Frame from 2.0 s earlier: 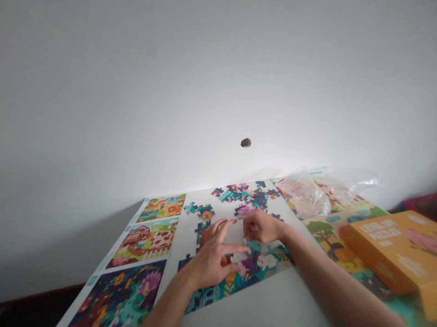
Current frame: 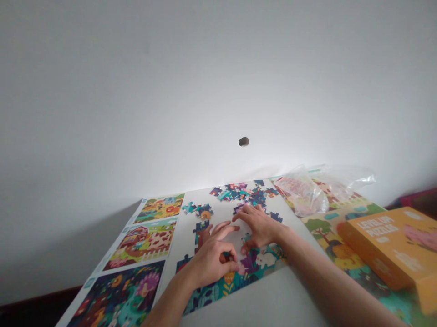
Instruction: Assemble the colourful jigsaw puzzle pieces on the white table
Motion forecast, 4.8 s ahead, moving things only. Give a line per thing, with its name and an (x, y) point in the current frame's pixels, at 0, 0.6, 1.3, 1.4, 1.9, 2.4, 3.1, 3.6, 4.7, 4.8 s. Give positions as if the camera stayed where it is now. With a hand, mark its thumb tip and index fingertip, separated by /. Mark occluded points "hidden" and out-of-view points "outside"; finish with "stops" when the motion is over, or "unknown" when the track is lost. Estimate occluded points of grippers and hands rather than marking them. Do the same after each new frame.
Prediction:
navy and green puzzle piece: hidden hidden hidden hidden hidden (258, 193) (254, 193) (232, 215) hidden hidden
left hand: (242, 271)/(235, 265) (240, 273)/(235, 270) (229, 243)/(233, 242) (223, 233)/(228, 233) (225, 240)/(230, 231) (226, 239)/(231, 232) (226, 238)/(230, 230) (226, 237)/(227, 222) (225, 239)/(229, 224) (225, 240)/(230, 225)
right hand: (243, 252)/(234, 222) (247, 224)/(246, 208) (245, 210)/(245, 201) (250, 208)/(249, 201) (250, 210)/(255, 202) (263, 194)/(261, 196) (261, 194)/(258, 193) (241, 214)/(234, 215) (239, 213)/(242, 206) (237, 214)/(239, 203)

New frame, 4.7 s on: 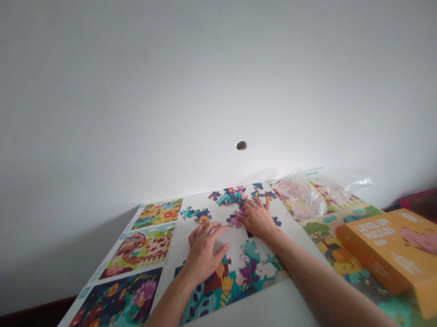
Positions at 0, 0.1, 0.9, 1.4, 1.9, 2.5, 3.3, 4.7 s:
turquoise puzzle piece: hidden hidden (225, 202) (223, 204) (217, 208) stops
left hand: (224, 244)/(228, 228) (224, 245)/(229, 229) (225, 246)/(231, 233) (226, 246)/(231, 233) (226, 247)/(230, 232) (226, 247)/(231, 233) (226, 246)/(230, 233) (220, 236)/(218, 217)
right hand: (238, 217)/(241, 210) (236, 219)/(238, 207) (230, 221)/(230, 213) (230, 222)/(228, 211) (234, 218)/(235, 211) (242, 212)/(241, 197) (237, 216)/(235, 213) (240, 217)/(231, 216)

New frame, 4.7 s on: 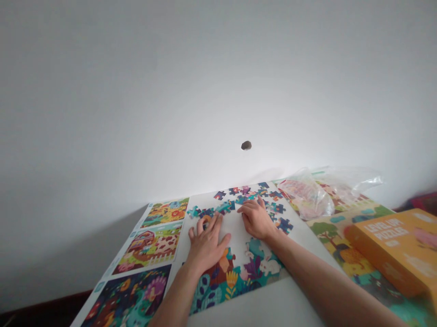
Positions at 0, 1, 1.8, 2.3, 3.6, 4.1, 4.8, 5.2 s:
turquoise puzzle piece: (222, 208) (233, 227) (233, 234) (232, 232) (240, 253) (233, 240) (235, 252) (239, 256)
left hand: (226, 234)/(224, 216) (224, 234)/(227, 224) (226, 237)/(227, 230) (227, 238)/(223, 231) (220, 230)/(225, 228) (225, 232)/(227, 228) (232, 239)/(235, 239) (238, 250)/(239, 243)
right hand: (245, 217)/(236, 215) (240, 222)/(235, 218) (242, 223)/(237, 225) (237, 227)/(236, 228) (240, 242)/(242, 245) (238, 231)/(242, 234) (245, 247)/(248, 247) (250, 249)/(251, 248)

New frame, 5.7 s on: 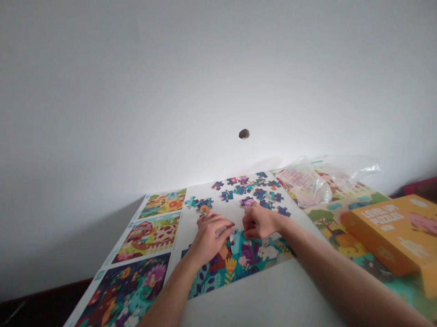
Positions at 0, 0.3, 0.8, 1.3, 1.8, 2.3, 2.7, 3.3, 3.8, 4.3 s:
turquoise puzzle piece: (237, 242) (238, 242) (239, 241) (238, 240) (231, 221) (233, 223) (241, 222) (237, 221) (237, 212) (235, 215)
left hand: (232, 230)/(234, 230) (235, 235)/(236, 230) (238, 243)/(239, 232) (235, 238)/(231, 230) (224, 219)/(221, 221) (226, 222)/(227, 218) (233, 227)/(233, 216) (228, 223)/(229, 222) (202, 218)/(206, 210) (206, 218)/(199, 211)
right hand: (248, 236)/(250, 236) (248, 236)/(250, 235) (247, 233)/(252, 230) (247, 214)/(252, 218) (242, 227)/(243, 227) (243, 226)/(244, 226) (242, 219)/(244, 218) (239, 218)/(241, 218) (240, 210)/(242, 211) (238, 215)/(238, 207)

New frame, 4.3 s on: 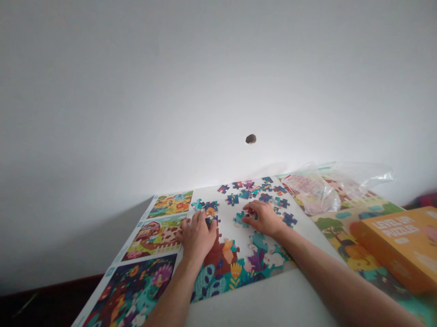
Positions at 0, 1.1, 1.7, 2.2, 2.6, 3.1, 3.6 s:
teal patterned puzzle piece: (198, 205) (200, 217) (196, 219) (231, 231) (232, 231) (237, 225) (241, 235)
left hand: (212, 221)/(205, 213) (202, 219)/(199, 221) (198, 220)/(191, 219) (231, 222)/(231, 216) (230, 221)/(232, 217) (229, 223)/(231, 220) (235, 232)/(236, 229)
right hand: (244, 219)/(244, 211) (246, 220)/(243, 216) (246, 220)/(243, 216) (238, 226)/(240, 228) (239, 228)/(240, 233) (242, 220)/(245, 226) (242, 234)/(251, 233)

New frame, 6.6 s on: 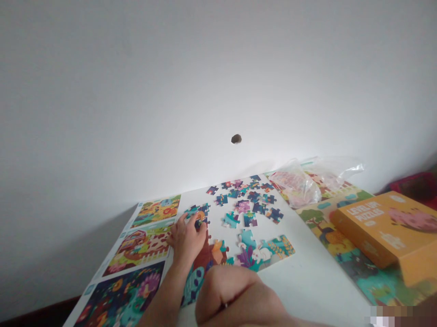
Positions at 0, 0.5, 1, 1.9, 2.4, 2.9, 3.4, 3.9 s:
purple flower puzzle piece: (241, 207) (241, 207) (239, 208) (234, 209) (223, 212) (215, 217) (214, 216) (211, 215)
left hand: (202, 223)/(198, 215) (203, 222)/(200, 214) (204, 222)/(201, 213) (221, 234)/(229, 225) (219, 229)/(217, 207) (212, 220)/(213, 208) (211, 220)/(212, 208) (208, 219)/(208, 207)

